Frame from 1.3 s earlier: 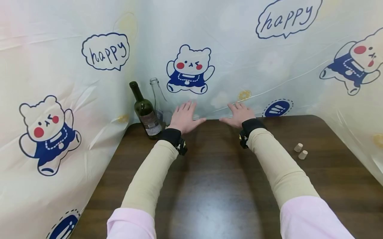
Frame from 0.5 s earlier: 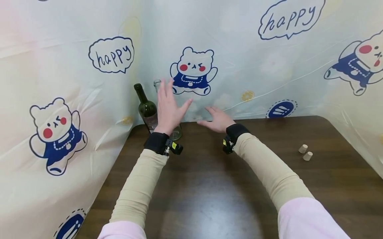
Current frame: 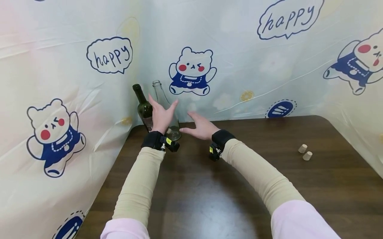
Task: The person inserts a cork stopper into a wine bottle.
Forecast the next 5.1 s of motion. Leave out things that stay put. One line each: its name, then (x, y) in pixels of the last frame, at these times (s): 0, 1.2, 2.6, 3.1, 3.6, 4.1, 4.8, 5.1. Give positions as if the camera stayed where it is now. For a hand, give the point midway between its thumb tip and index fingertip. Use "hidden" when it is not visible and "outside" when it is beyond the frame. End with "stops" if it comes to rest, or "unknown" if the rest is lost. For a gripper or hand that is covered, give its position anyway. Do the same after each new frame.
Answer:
clear glass bottle: (166, 112) (202, 110) (227, 127) stops
cork stopper: (307, 156) (307, 156) (307, 156) (307, 156) (307, 156) (307, 156) (311, 152) (315, 147)
left hand: (157, 97) (197, 95) (228, 119) (228, 127) stops
right hand: (178, 120) (195, 112) (220, 133) (220, 134) (247, 144) (303, 143) (303, 154) (308, 146)

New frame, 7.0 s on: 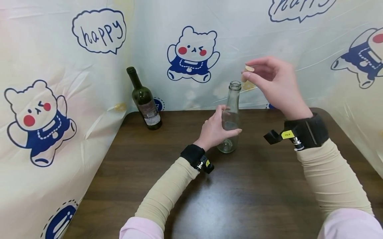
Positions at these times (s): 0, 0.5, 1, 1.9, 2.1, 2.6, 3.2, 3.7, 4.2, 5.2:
clear glass bottle: (230, 119) (230, 119) (230, 118) (229, 119) (229, 119) (229, 118) (229, 119) (229, 119) (229, 119) (266, 99)
cork stopper: (247, 72) (238, 75) (235, 81) (234, 82) (234, 82) (234, 82) (236, 81) (235, 81) (235, 81) (280, 56)
left hand: (229, 119) (229, 119) (229, 118) (228, 117) (228, 117) (228, 118) (228, 118) (226, 119) (224, 125) (214, 124)
right hand: (240, 69) (231, 72) (227, 78) (223, 85) (226, 86) (226, 85) (224, 91) (221, 117) (218, 121) (258, 97)

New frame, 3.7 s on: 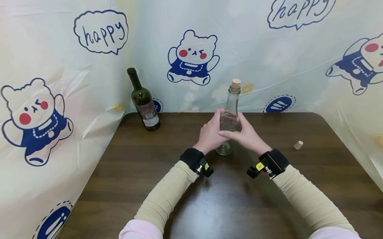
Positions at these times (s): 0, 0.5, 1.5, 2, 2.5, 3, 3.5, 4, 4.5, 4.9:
clear glass bottle: (229, 121) (229, 122) (265, 103) (284, 99) stops
dark green wine bottle: (144, 102) (144, 102) (144, 102) (144, 102) (144, 102) (145, 103) (144, 101) (157, 89) (195, 98) (214, 107)
cork stopper: (236, 84) (235, 84) (278, 61) (307, 59) stops
left hand: (225, 121) (223, 127) (213, 126) (178, 110) (146, 86) (137, 94) (136, 93) (151, 83) (190, 93) (209, 102)
right hand: (220, 119) (218, 123) (256, 101) (277, 95) (281, 97) (280, 97) (282, 98) (295, 73) (243, 75) (212, 101)

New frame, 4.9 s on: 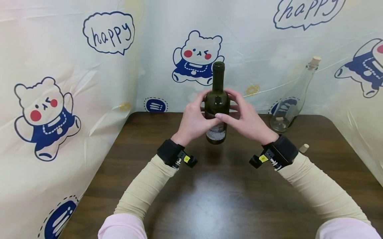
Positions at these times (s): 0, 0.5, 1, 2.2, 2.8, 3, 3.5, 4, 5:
dark green wine bottle: (217, 108) (230, 121) (234, 132) stops
cork stopper: (304, 148) (304, 148) (304, 148) (304, 148) (304, 147) (304, 147) (303, 146) (304, 146) (268, 114)
left hand: (213, 103) (226, 118) (230, 128) (229, 132) stops
right hand: (216, 102) (221, 117) (225, 127) (234, 138) (273, 135) (287, 133) (302, 147) (297, 148) (262, 115)

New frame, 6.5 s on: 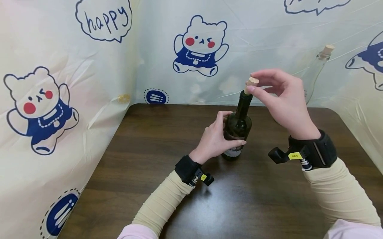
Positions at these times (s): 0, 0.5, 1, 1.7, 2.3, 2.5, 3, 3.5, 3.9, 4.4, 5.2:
dark green wine bottle: (238, 128) (237, 128) (237, 127) (237, 128) (237, 128) (237, 128) (238, 128) (237, 128) (238, 127) (237, 126) (266, 124)
cork stopper: (251, 84) (249, 86) (248, 87) (247, 89) (248, 89) (248, 89) (248, 89) (247, 88) (248, 88) (247, 87) (293, 85)
right hand: (245, 82) (242, 85) (243, 78) (234, 91) (237, 92) (237, 92) (238, 92) (234, 91) (226, 118) (226, 126) (254, 120)

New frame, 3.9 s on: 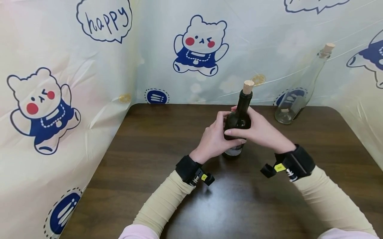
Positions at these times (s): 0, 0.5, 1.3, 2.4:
dark green wine bottle: (238, 126) (237, 126) (266, 124) (326, 111)
cork stopper: (248, 87) (247, 87) (293, 84) (367, 68)
left hand: (232, 126) (230, 126) (232, 134) (231, 136)
right hand: (226, 117) (226, 125) (254, 119) (319, 102)

